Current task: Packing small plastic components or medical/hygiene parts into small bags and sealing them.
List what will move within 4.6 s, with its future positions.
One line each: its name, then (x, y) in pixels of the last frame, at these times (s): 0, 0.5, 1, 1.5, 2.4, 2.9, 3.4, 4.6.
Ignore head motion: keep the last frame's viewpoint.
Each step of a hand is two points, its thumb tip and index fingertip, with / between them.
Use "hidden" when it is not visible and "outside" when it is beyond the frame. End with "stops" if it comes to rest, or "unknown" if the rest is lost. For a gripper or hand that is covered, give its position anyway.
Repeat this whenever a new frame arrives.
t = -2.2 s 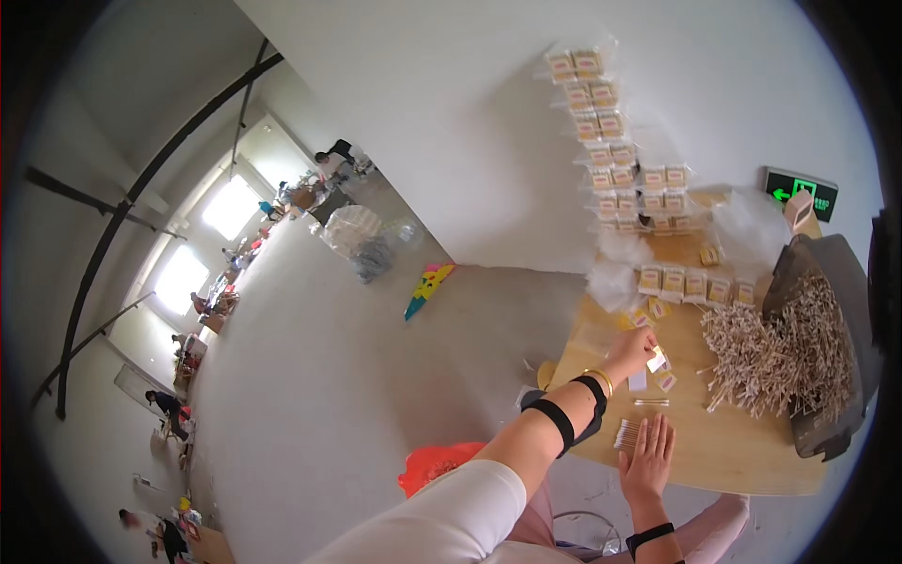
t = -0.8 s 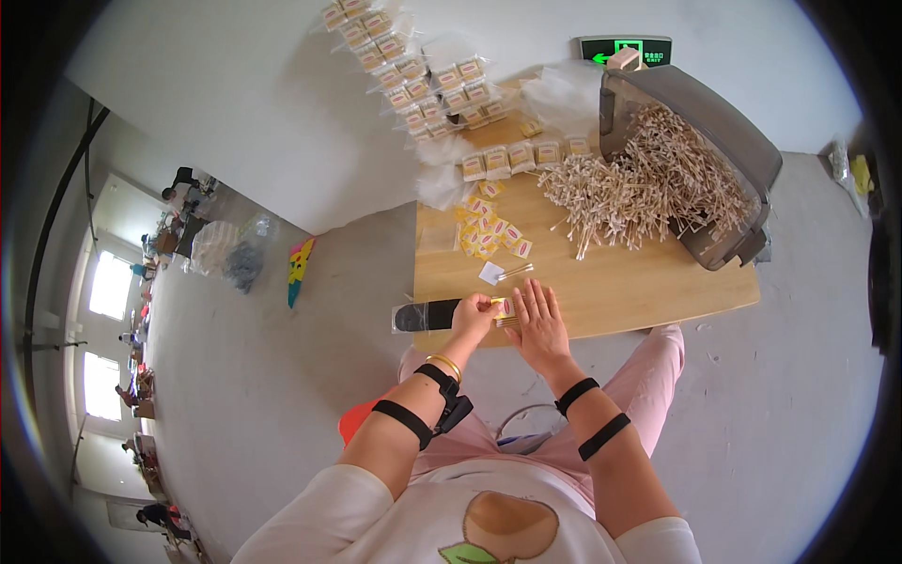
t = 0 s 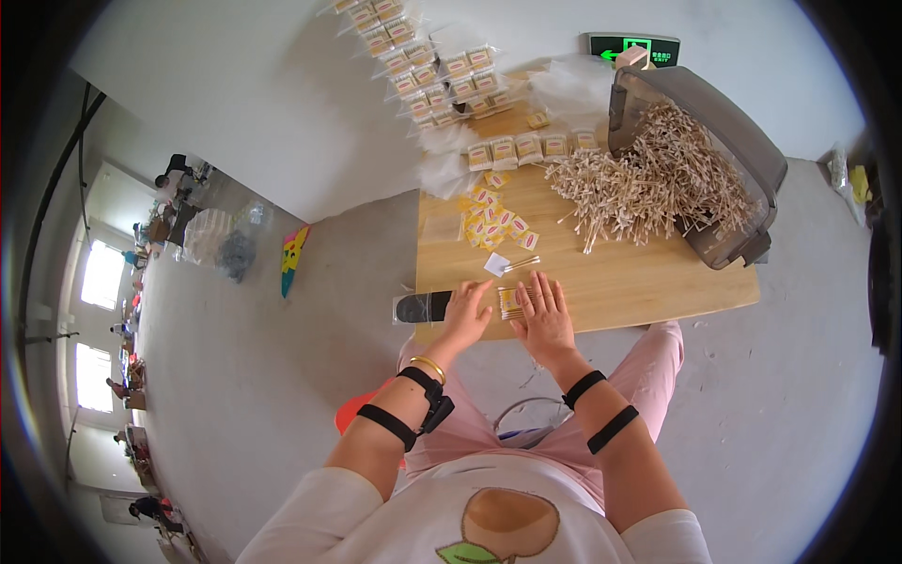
small yellow paper label: (509, 300) (511, 299) (465, 304) (443, 303) (430, 304) (428, 304) stops
bunch of cotton swabs: (514, 304) (516, 304) (471, 307) (449, 307) (432, 308) (429, 307) stops
left hand: (487, 307)/(489, 280) (490, 309)/(488, 286) (442, 310)/(434, 312) (441, 311)/(434, 312) (421, 301)/(415, 304) (421, 296)/(431, 308) (424, 294)/(430, 306) (529, 342)/(517, 300)

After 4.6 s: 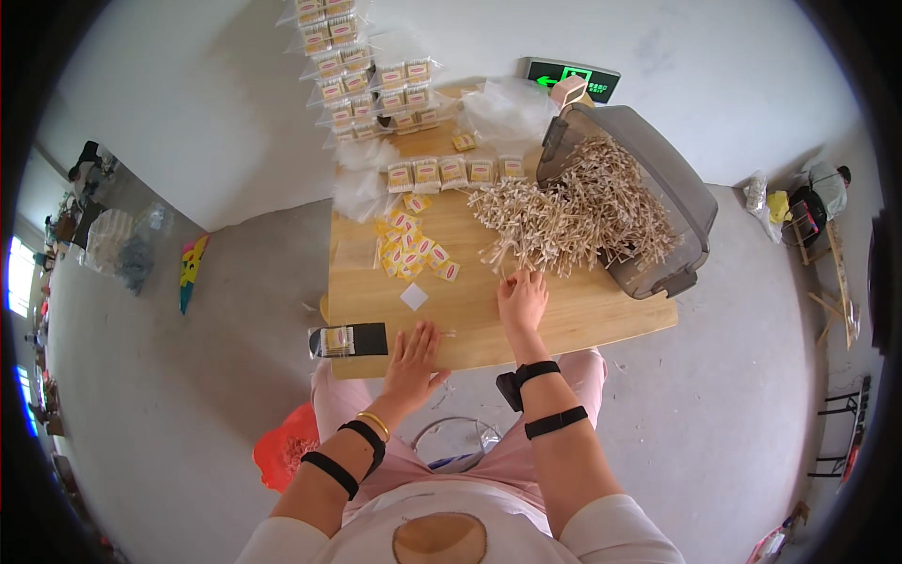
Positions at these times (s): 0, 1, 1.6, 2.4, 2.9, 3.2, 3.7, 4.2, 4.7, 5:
bunch of cotton swabs: (443, 334) (459, 334) (459, 337) (462, 335) (468, 320) (470, 321) (464, 329) (469, 326) stops
left hand: (449, 372)/(434, 330) (470, 374)/(459, 332) (467, 369)/(460, 330) (470, 362)/(463, 323) (468, 344)/(457, 306) stops
right hand: (502, 284)/(512, 281) (479, 308)/(474, 301) (480, 292)/(483, 286) (487, 308)/(488, 297) (481, 280)/(480, 275) (483, 238)/(484, 230) (471, 308)/(472, 301) (507, 275)/(522, 273) (521, 300)/(527, 298) (487, 310)/(490, 306)

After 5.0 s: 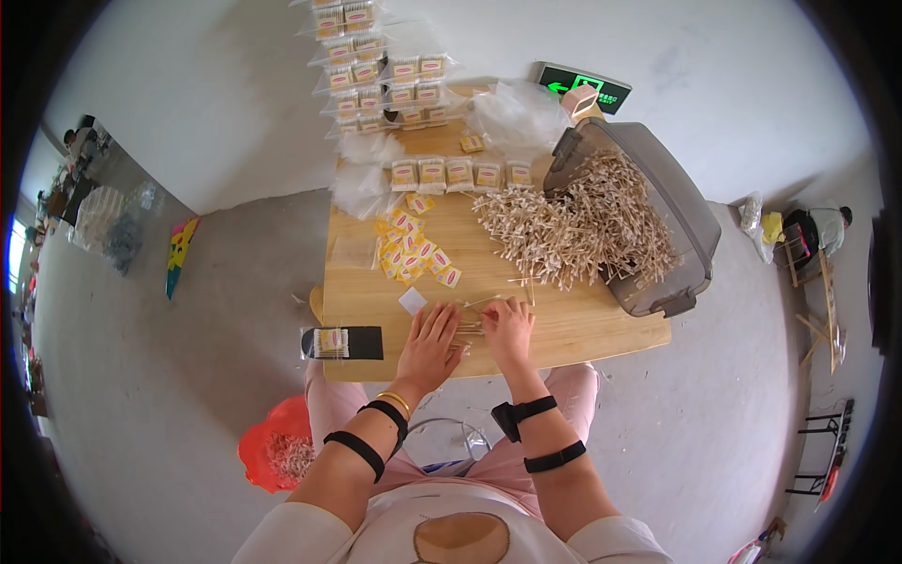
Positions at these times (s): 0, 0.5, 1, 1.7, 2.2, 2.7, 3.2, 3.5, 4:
bunch of cotton swabs: (467, 331) (463, 329) (459, 336) (462, 336) (450, 334) stops
left hand: (463, 349)/(456, 310) (460, 351)/(451, 310) (460, 353)/(451, 310) (468, 348)/(453, 303) (448, 354)/(434, 304) (447, 338)/(433, 295) (465, 352)/(452, 304) (444, 363)/(425, 310) (442, 365)/(421, 334)
right hand: (485, 317)/(488, 313) (483, 304)/(485, 297) (489, 305)/(483, 300) (477, 326)/(477, 305) (473, 322)/(469, 300) (454, 320)/(453, 295) (502, 333)/(498, 311) (486, 352)/(483, 326) (462, 372)/(449, 349)

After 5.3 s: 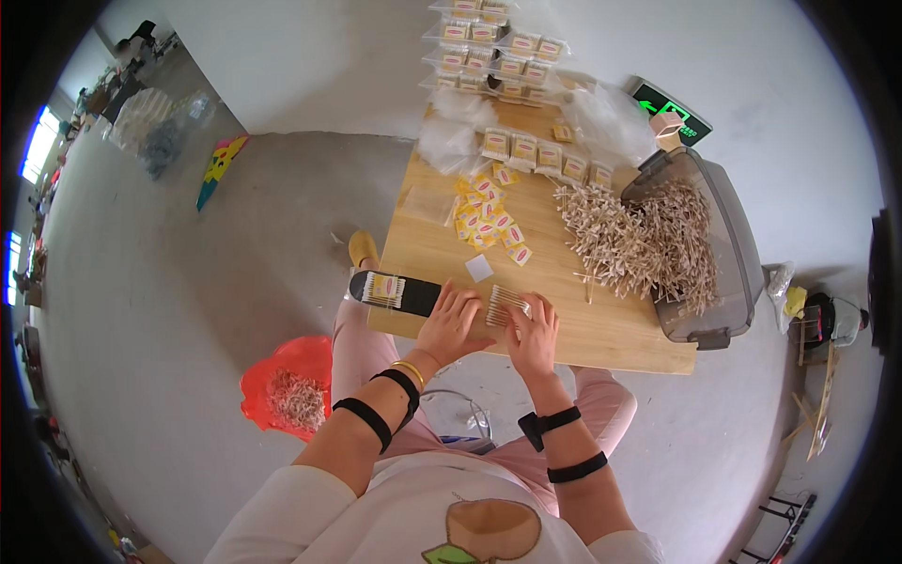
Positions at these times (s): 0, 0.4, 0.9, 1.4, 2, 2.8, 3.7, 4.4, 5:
bunch of cotton swabs: (507, 309) (507, 309) (505, 308) (506, 313) (514, 320) (497, 314) (476, 310) (439, 301) (406, 293)
left hand: (490, 342)/(481, 305) (491, 342)/(481, 305) (493, 342)/(483, 306) (494, 343)/(482, 300) (513, 346)/(515, 297) (502, 342)/(487, 290) (361, 272)/(341, 259) (371, 262)/(370, 283) (355, 261)/(363, 282)
right hand: (513, 324)/(509, 309) (514, 318)/(508, 301) (517, 309)/(513, 296) (521, 305)/(515, 293) (503, 341)/(531, 302) (490, 335)/(516, 295) (471, 325)/(492, 288) unknown

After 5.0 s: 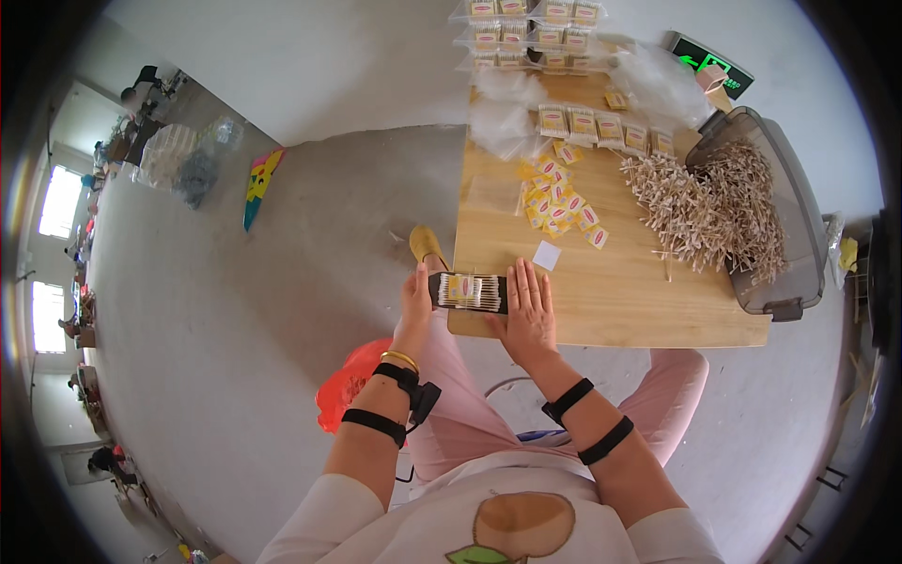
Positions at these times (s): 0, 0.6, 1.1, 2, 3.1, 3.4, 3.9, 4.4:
bunch of cotton swabs: (482, 292) (460, 292) stops
left hand: (421, 263)/(432, 282) (427, 265)/(434, 279) (382, 302)/(375, 294) (593, 340)/(601, 299) (591, 344)/(595, 296) (601, 329)/(606, 284) stops
right hand: (488, 315)/(514, 267) (455, 315)/(478, 266) (636, 292)/(653, 272) (614, 294)/(619, 290) (620, 285)/(629, 281) (624, 270)/(633, 267) (656, 276)/(665, 277) (623, 294)/(628, 289)

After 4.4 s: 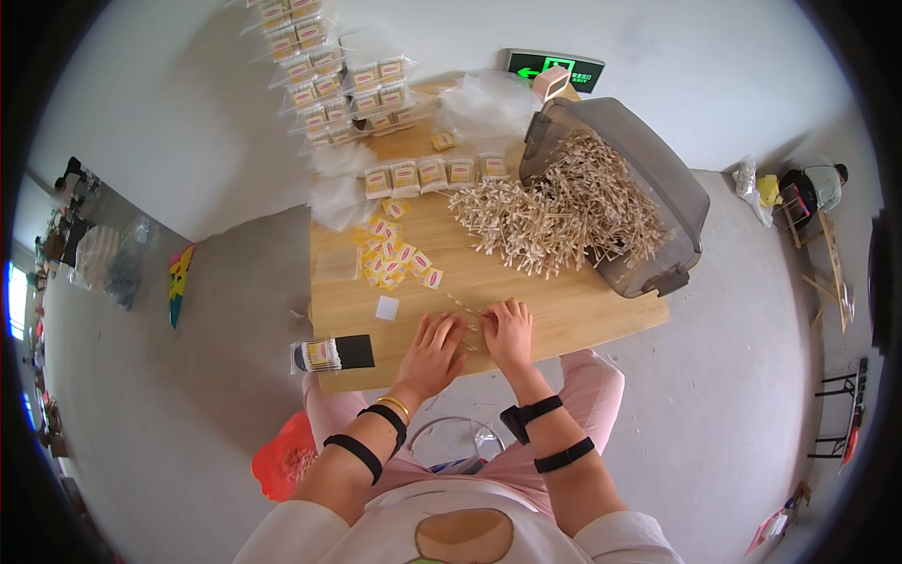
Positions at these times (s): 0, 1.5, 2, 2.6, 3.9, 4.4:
right hand: (486, 321)/(488, 315) (512, 278)/(525, 271) (526, 286)/(531, 284) (490, 309)/(494, 300) (551, 283)/(560, 281) (564, 308)/(571, 311)

